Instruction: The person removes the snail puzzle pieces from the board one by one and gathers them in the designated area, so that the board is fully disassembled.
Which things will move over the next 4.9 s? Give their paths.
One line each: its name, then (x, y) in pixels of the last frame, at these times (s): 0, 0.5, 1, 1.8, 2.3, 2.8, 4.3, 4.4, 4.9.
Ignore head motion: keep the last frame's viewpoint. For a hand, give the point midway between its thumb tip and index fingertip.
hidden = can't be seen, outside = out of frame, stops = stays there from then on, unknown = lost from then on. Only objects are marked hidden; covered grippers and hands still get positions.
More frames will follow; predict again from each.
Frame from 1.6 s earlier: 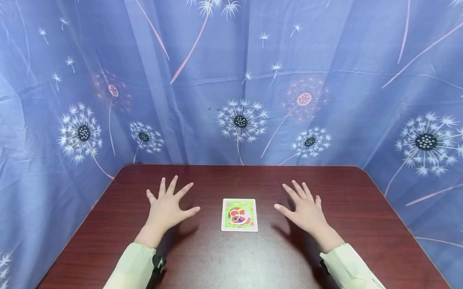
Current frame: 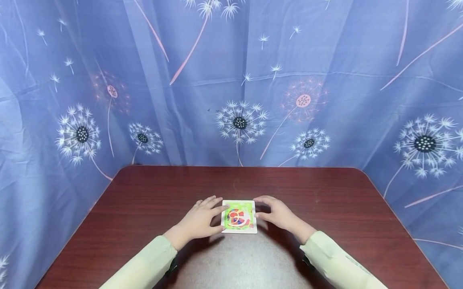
left hand: (228, 217) (239, 222) (242, 223) stops

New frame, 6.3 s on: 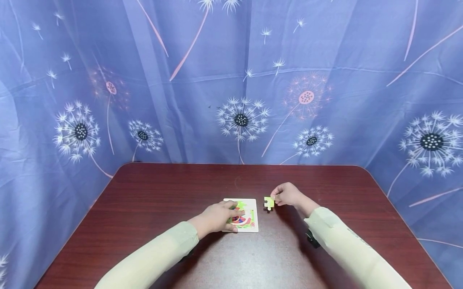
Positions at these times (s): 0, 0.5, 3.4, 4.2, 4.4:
green corner puzzle piece: (269, 202) (289, 204) hidden (308, 205) (308, 204)
right hand: (275, 199) (295, 200) unknown

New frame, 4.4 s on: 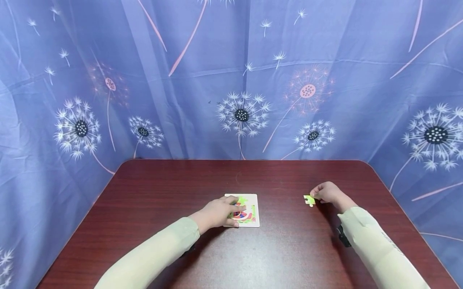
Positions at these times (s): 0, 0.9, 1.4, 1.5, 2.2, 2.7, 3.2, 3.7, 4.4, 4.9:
right hand: (316, 197) (279, 187) (256, 193) (254, 195) (249, 199) stops

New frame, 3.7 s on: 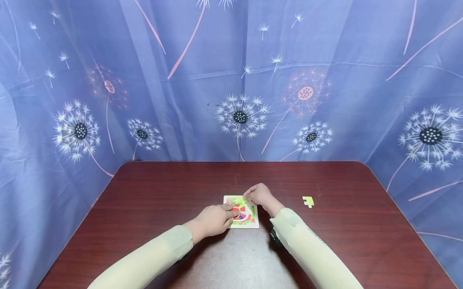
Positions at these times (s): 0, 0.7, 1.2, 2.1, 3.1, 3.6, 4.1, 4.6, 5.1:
green edge puzzle piece: (240, 201) (240, 200) (239, 199) (251, 195) (273, 197) (279, 198) (284, 198) (290, 199) (291, 199)
right hand: (247, 199) (247, 198) (246, 198) (258, 194) (280, 194) (287, 196) (293, 197) (297, 197) (299, 198)

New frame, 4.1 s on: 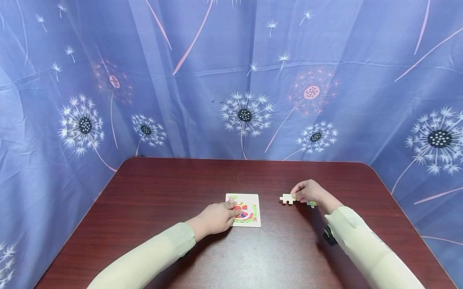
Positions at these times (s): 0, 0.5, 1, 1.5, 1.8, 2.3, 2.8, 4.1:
right hand: (296, 197) (300, 197) (302, 198) (302, 198) (301, 198) (301, 198) (301, 198) (282, 193)

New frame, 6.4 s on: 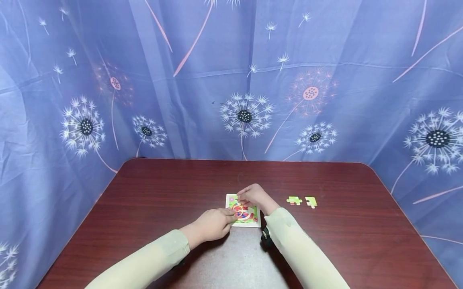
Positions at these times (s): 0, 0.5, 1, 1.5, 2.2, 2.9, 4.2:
green corner puzzle piece with pink logo: (233, 201) (233, 200) (233, 200) (233, 199) (245, 194) (268, 195) (277, 199)
right hand: (240, 198) (239, 198) (239, 198) (240, 197) (252, 192) (274, 193) (284, 198)

